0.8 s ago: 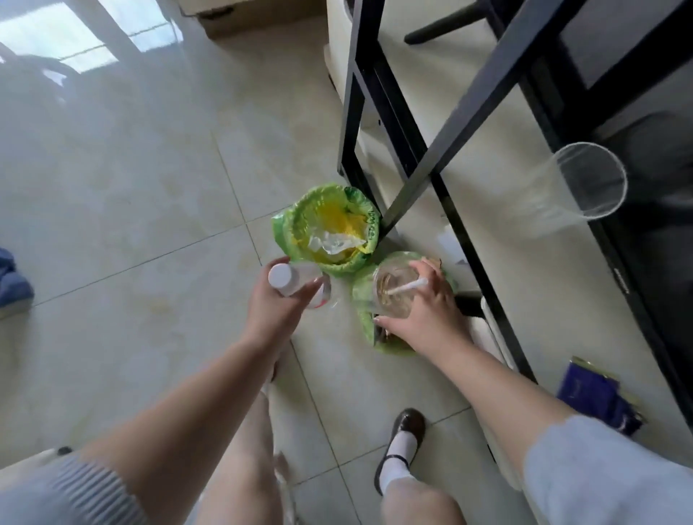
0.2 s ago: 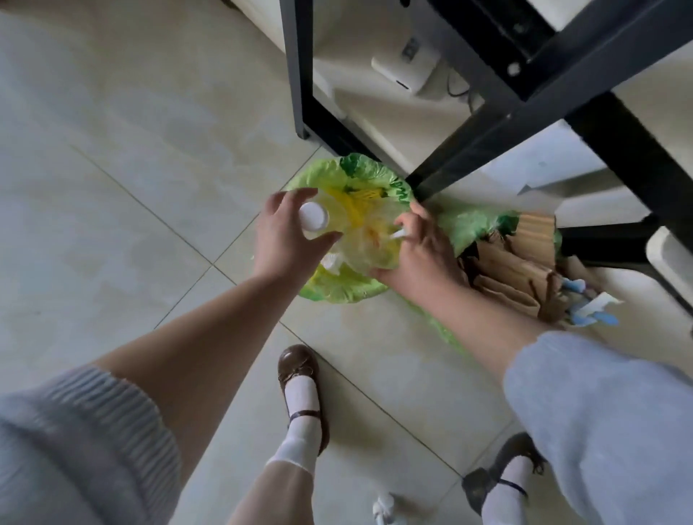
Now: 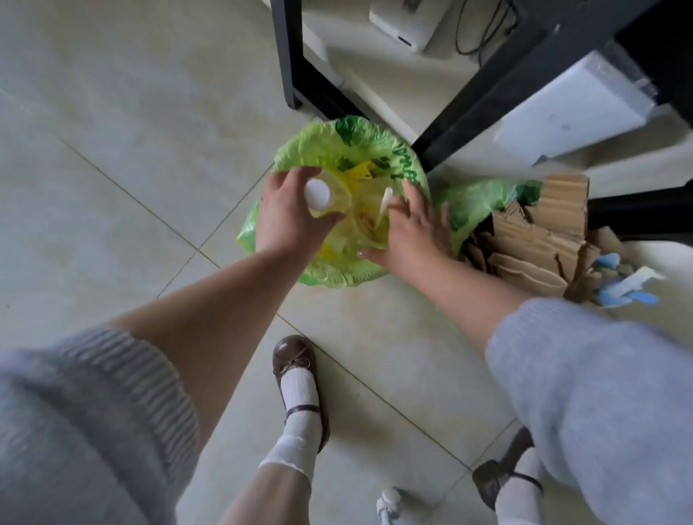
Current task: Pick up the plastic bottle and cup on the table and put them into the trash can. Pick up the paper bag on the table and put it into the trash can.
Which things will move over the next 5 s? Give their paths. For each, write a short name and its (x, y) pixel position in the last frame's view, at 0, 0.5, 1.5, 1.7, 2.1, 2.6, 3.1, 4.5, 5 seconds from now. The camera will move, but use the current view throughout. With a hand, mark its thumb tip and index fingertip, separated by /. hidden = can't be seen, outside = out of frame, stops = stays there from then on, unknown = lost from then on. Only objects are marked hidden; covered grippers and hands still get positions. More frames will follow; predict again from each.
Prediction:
clear plastic bottle with white cap: (328, 196) (303, 171) stops
left hand: (344, 211)/(316, 164) (396, 271)/(347, 151) unknown
right hand: (357, 246)/(388, 192) (472, 290)/(524, 192) unknown

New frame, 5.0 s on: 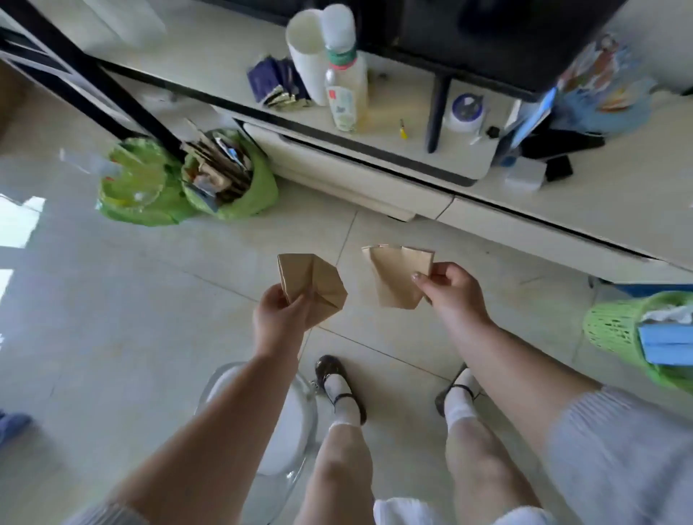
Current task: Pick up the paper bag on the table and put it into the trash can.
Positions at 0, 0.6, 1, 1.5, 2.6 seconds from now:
folded brown paper bag: (312, 286) (153, 249) (136, 195) (98, 160) (188, 156)
flat tan paper bag: (397, 275) (241, 212) (209, 158) (180, 156) (199, 168)
left hand: (313, 287)/(308, 291) (145, 264)/(145, 252) (126, 207)/(124, 195) (80, 161)/(88, 159) (182, 150)/(181, 143)
right hand: (412, 275)/(420, 275) (255, 213)/(260, 208) (219, 157)/(226, 155) (189, 154)/(202, 152) (208, 168)/(209, 164)

